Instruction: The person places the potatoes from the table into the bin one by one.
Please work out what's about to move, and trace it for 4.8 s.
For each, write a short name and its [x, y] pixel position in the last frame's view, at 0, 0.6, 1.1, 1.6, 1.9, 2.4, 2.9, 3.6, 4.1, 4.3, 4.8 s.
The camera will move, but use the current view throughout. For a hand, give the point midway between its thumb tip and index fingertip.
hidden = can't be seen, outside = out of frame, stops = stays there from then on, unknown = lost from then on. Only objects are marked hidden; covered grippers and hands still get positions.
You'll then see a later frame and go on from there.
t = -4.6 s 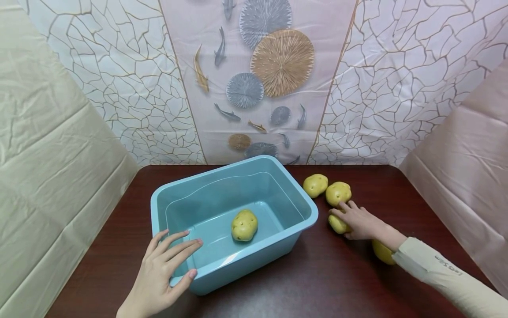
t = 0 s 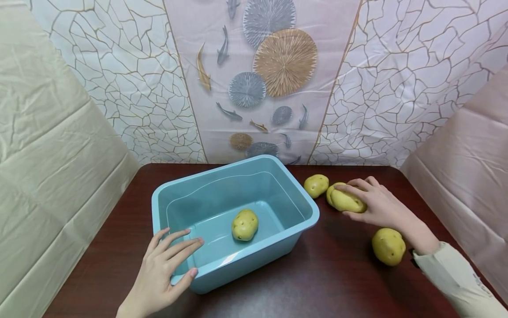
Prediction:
yellow potato: [348, 201] [349, 198] [350, 196] [347, 194] [345, 193] [341, 191] [337, 192] [325, 192] [319, 194] [315, 192] [306, 189]
right hand: [345, 200] [344, 199] [346, 196] [342, 194] [339, 193] [335, 193] [331, 194] [319, 196] [312, 197] [308, 197] [299, 194]

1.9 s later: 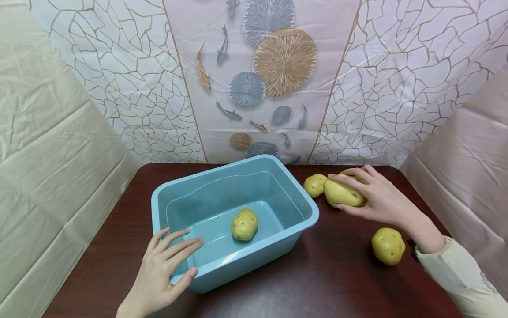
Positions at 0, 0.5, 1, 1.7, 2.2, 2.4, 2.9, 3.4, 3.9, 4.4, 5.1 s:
yellow potato: [344, 193] [341, 191] [337, 191] [325, 191] [320, 193] [316, 191] [308, 188] [300, 190] [292, 192] [286, 190] [278, 184]
right hand: [339, 193] [335, 193] [330, 193] [318, 195] [312, 197] [308, 196] [299, 193] [292, 195] [284, 199] [278, 195] [269, 192]

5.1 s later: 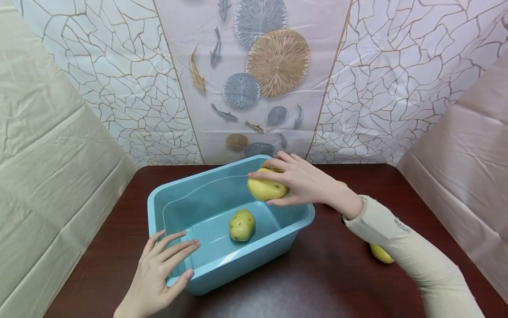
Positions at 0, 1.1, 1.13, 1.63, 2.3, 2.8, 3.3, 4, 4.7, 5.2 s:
yellow potato: [268, 185] [264, 181] [264, 181] [274, 224] stops
right hand: [263, 192] [260, 187] [260, 186] [265, 180] [267, 183] [271, 186] [279, 193] [286, 197] [299, 200] [310, 200]

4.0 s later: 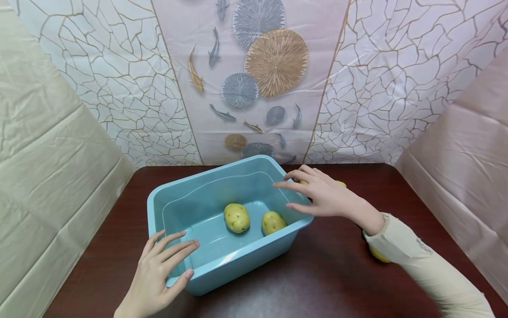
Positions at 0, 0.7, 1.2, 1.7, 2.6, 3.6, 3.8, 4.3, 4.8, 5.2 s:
right hand: [285, 197] [297, 200] [309, 200] [318, 204] [335, 214] [345, 222] [348, 226] [357, 230] [363, 229] [368, 229]

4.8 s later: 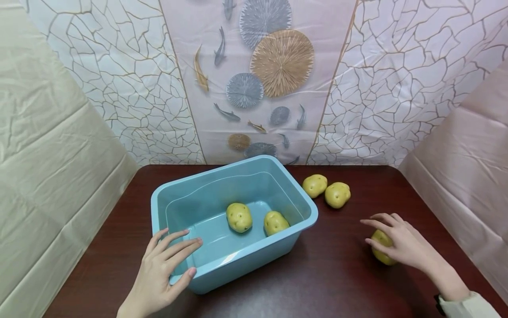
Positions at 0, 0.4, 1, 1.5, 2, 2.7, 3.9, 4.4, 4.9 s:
right hand: [366, 231] [371, 231] [371, 233] [370, 237] [371, 240] [373, 245] stops

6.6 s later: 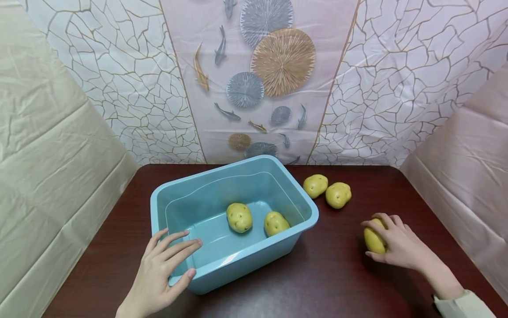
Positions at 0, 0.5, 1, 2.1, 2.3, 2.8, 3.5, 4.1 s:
yellow potato: [377, 237] [373, 234] [370, 232] [363, 228] [362, 226] [356, 222] [351, 218] [346, 214]
right hand: [367, 238] [363, 236] [361, 234] [354, 229] [352, 229] [346, 225] [341, 220] [336, 217]

